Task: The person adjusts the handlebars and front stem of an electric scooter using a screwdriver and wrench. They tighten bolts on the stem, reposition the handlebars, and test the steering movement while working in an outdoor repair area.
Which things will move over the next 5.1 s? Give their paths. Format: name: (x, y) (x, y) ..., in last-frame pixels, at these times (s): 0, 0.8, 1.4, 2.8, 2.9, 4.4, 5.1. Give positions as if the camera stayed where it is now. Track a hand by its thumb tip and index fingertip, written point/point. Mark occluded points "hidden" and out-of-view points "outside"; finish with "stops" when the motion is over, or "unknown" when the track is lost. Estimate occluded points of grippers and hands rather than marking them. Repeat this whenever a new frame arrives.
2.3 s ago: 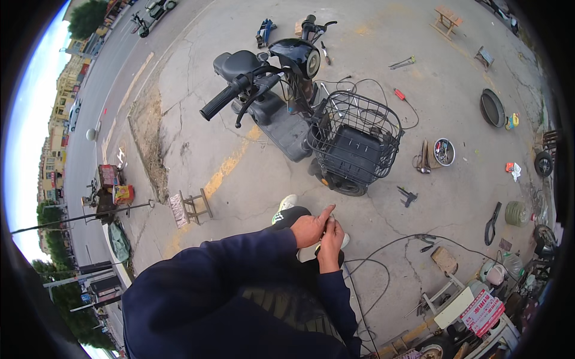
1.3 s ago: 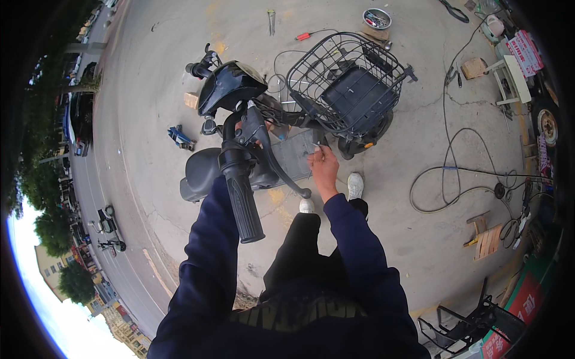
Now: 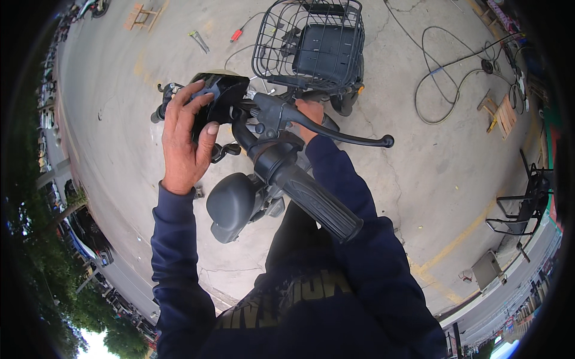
black electric scooter with wire basket: (274, 112) (269, 108) (271, 104) (286, 105) (285, 104) (283, 111) (273, 109)
left hand: (216, 120)/(209, 96) (246, 119)/(231, 99) (245, 102)/(243, 88) (248, 107)/(249, 93) (249, 109)/(250, 95) (188, 124)/(173, 106) (188, 117)/(174, 104)
right hand: (297, 100)/(292, 107) (287, 94)/(287, 100) (284, 103)/(295, 93) (315, 102)/(319, 89) (315, 102)/(319, 89) (312, 91)/(311, 97) (310, 103)/(314, 96)

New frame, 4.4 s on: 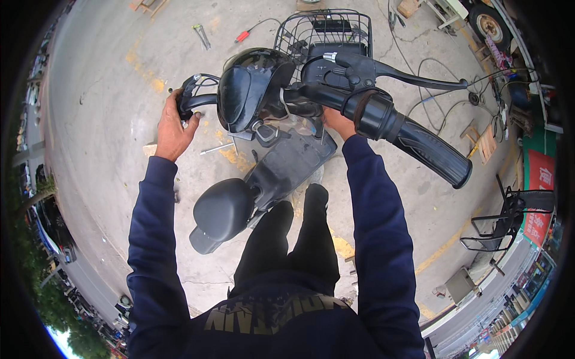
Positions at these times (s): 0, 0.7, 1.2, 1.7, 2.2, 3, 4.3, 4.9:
black electric scooter with wire basket: (301, 117) (295, 113) (298, 120) (303, 113) (312, 101) (314, 112) stops
L-shaped metal hex key: hidden hidden hidden hidden hidden (329, 92) (322, 112) (321, 115)
left hand: (196, 113)/(181, 90) (195, 105)/(182, 88) (192, 111)/(181, 93) (192, 105)/(163, 98) (311, 99)/(294, 89) (302, 94)/(297, 86) (308, 101)/(299, 87) (311, 103)/(302, 86)
right hand: (323, 103)/(321, 109) (324, 114)/(327, 108) (330, 112)/(334, 105) (331, 107)/(332, 101) (326, 114)/(327, 94) (331, 100)/(325, 92) (322, 91)/(323, 95) (325, 94)/(328, 88)

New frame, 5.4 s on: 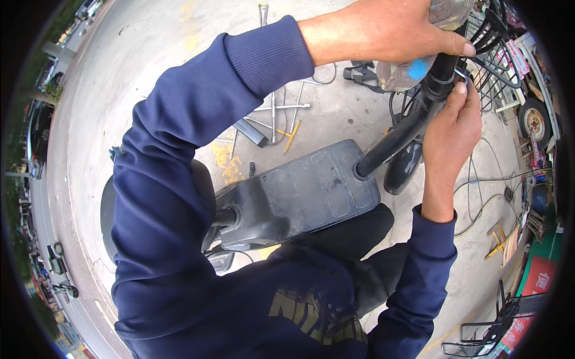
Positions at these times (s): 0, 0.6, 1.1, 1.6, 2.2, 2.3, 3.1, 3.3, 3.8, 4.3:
black electric scooter with wire basket: (437, 88) (443, 84) (444, 82) (444, 81) (443, 75) (442, 76) (445, 75) (442, 73) (445, 77) (456, 80)
L-shaped metal hex key: (462, 77) (449, 80) (449, 79) (444, 110) (435, 90) (433, 78) (448, 90) (448, 86) (454, 90) hidden
left hand: (470, 44)/(454, 29) (451, 52)/(444, 27) (447, 52)/(437, 28) (444, 49)/(436, 23) (445, 51)/(436, 26) (445, 51)/(437, 26) (453, 53)/(445, 26) (452, 53)/(444, 28) (448, 54)/(442, 27) (460, 64)/(445, 33)
right hand: (460, 85)/(456, 79) (444, 87)/(456, 68) (450, 86)/(455, 77) (458, 73)/(449, 89) (449, 68)/(443, 84) (447, 67)/(442, 83) (444, 117)/(431, 112) (463, 93)/(438, 108) (432, 90)/(417, 112) (435, 90)/(437, 90)

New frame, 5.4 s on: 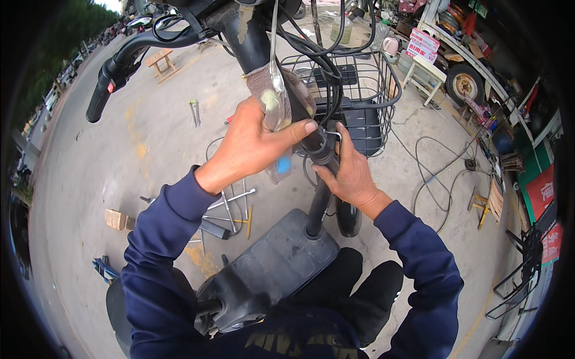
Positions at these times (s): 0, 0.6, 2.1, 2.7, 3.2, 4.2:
black electric scooter with wire basket: (319, 148) (313, 149) (314, 145) (315, 145) (307, 142) (316, 151)
L-shaped metal hex key: (338, 138) (341, 137) (335, 159) (327, 160) (318, 156) (337, 150)
right hand: (316, 168)/(339, 122) (341, 166)/(344, 147) (343, 123)/(332, 121) (328, 127)/(328, 136) (324, 123)/(323, 133) (346, 163)/(343, 138)

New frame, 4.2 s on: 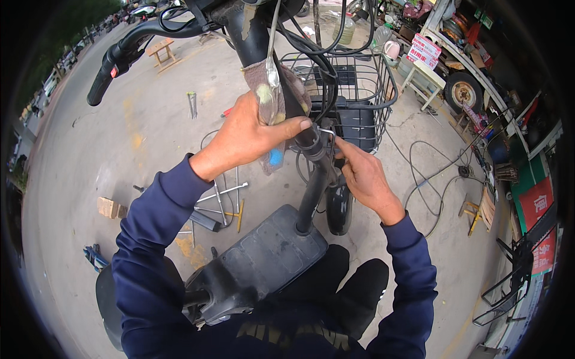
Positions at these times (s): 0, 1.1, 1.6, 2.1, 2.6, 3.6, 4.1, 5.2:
L-shaped metal hex key: (333, 148) (337, 120) (328, 160) (325, 129) (310, 155) hidden hidden hidden
left hand: (306, 125)/(300, 104) (303, 118)/(296, 97) (303, 117)/(295, 98) (304, 120)/(298, 97) (305, 119)/(296, 99) (317, 122)/(298, 112) (321, 122)/(304, 107) (315, 118)/(302, 100)
right hand: (342, 161)/(340, 136) (343, 125)/(346, 122) (327, 128)/(327, 141) (324, 123)/(324, 135) (324, 128)/(323, 141) (326, 159)/(324, 134) (321, 150)/(321, 140) (307, 149)/(319, 130)

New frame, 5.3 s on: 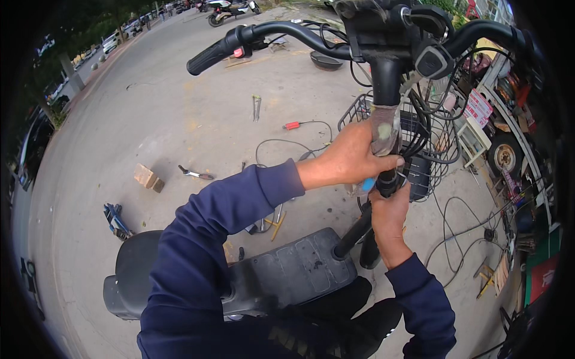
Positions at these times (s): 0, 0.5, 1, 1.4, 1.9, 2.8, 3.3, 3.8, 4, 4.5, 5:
L-shaped metal hex key: hidden (396, 182) (397, 178) (397, 174) (396, 173) (387, 202) (380, 195) (396, 180) (391, 186) (394, 174) (393, 173)
right hand: (373, 185)/(392, 171) (365, 193)/(399, 172) (382, 187)/(399, 172) (397, 178)/(405, 169) (401, 180)/(403, 167) (399, 171)/(396, 184) (392, 176)/(398, 178) (365, 195)/(401, 178) (370, 201)/(406, 177) (384, 202)/(406, 166) (399, 186)/(401, 166)

